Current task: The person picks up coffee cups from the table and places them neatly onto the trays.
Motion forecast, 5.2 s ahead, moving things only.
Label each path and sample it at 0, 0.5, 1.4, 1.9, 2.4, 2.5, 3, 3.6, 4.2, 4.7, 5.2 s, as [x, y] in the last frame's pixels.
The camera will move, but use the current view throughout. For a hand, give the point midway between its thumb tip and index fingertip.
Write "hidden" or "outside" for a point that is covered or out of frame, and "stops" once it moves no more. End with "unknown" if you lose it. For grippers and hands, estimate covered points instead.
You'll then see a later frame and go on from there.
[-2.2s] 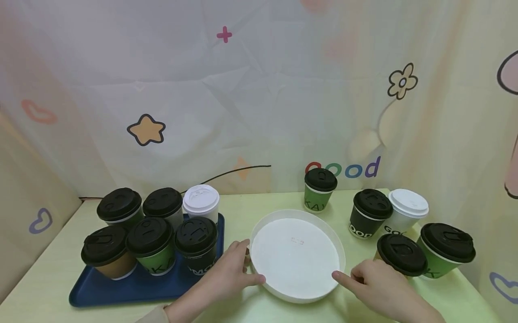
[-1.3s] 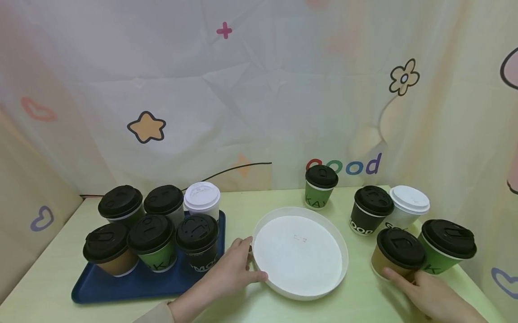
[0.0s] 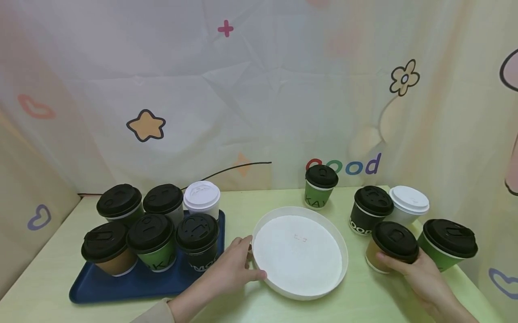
brown paper cup with black lid: [391, 247] [368, 235] [292, 234] [275, 228] [268, 226] stops
right hand: [378, 241] [358, 233] [290, 229] [275, 224] [269, 223] [269, 224] [286, 230] [340, 231] [403, 243] [428, 249] [434, 242]

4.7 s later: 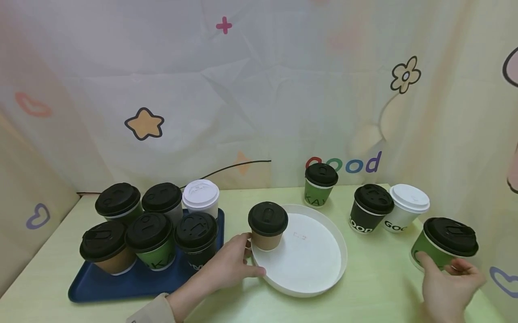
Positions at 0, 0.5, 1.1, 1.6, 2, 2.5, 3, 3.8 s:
green paper cup with black lid: [444, 244] [446, 243] [444, 239] [438, 238] [414, 230] [357, 224] [314, 221] [297, 206]
right hand: [429, 248] [434, 241] [433, 231] [428, 229] [400, 218] [348, 216] [313, 217] [296, 204]

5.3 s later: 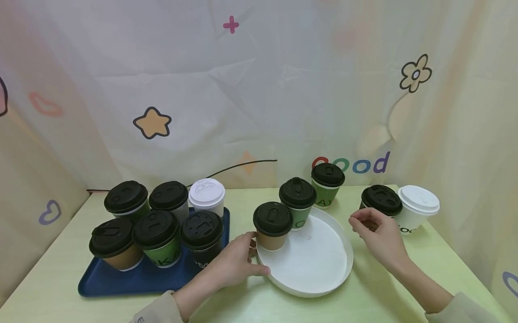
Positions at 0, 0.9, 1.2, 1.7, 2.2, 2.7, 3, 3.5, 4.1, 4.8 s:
black paper cup with white lettering: [380, 205] [380, 205] [376, 209] [376, 209] [374, 207] [363, 205] [348, 208] [330, 222] [331, 218] [328, 214]
right hand: [346, 215] [374, 214] [367, 209] [368, 205] [364, 201] [356, 201] [342, 205] [326, 220] [329, 218] [324, 213]

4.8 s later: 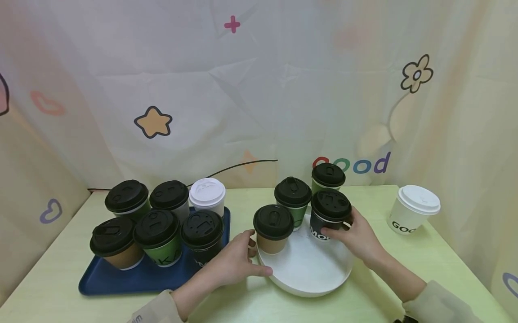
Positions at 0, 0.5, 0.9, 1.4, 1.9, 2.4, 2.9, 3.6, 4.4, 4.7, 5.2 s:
brown paper cup with black lid: [273, 229] [273, 235] [274, 238] [280, 247] [288, 256] [298, 261] stops
green paper cup with black lid: [293, 201] [286, 201] [284, 202] [275, 209] [271, 220] [270, 228] stops
black paper cup with white lettering: [329, 214] [322, 210] [320, 209] [309, 206] [300, 205] [293, 204] stops
left hand: [264, 243] [263, 245] [254, 239] [253, 235] [259, 234] [265, 239] [270, 246] stops
right hand: [325, 213] [334, 221] [344, 238] [339, 229] [333, 218] [326, 213] [330, 214] [404, 207] [406, 200] [404, 200] [397, 195]

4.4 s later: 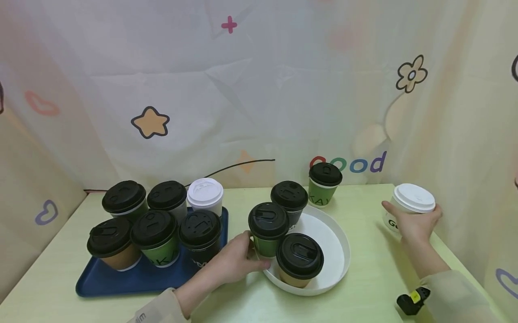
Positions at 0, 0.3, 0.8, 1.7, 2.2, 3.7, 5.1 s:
white paper cup with white lid: [410, 207] [408, 206] [405, 205] [349, 205] [331, 218] [326, 212] [325, 211]
right hand: [402, 199] [399, 199] [393, 194] [343, 200] [328, 213] [326, 210] [328, 184]

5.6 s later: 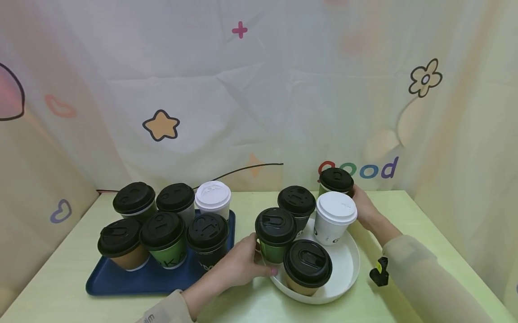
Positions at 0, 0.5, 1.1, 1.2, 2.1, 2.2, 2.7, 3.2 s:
green paper cup with black lid: hidden hidden [378, 201] [381, 204] [375, 230] [370, 235] [353, 242] [349, 247]

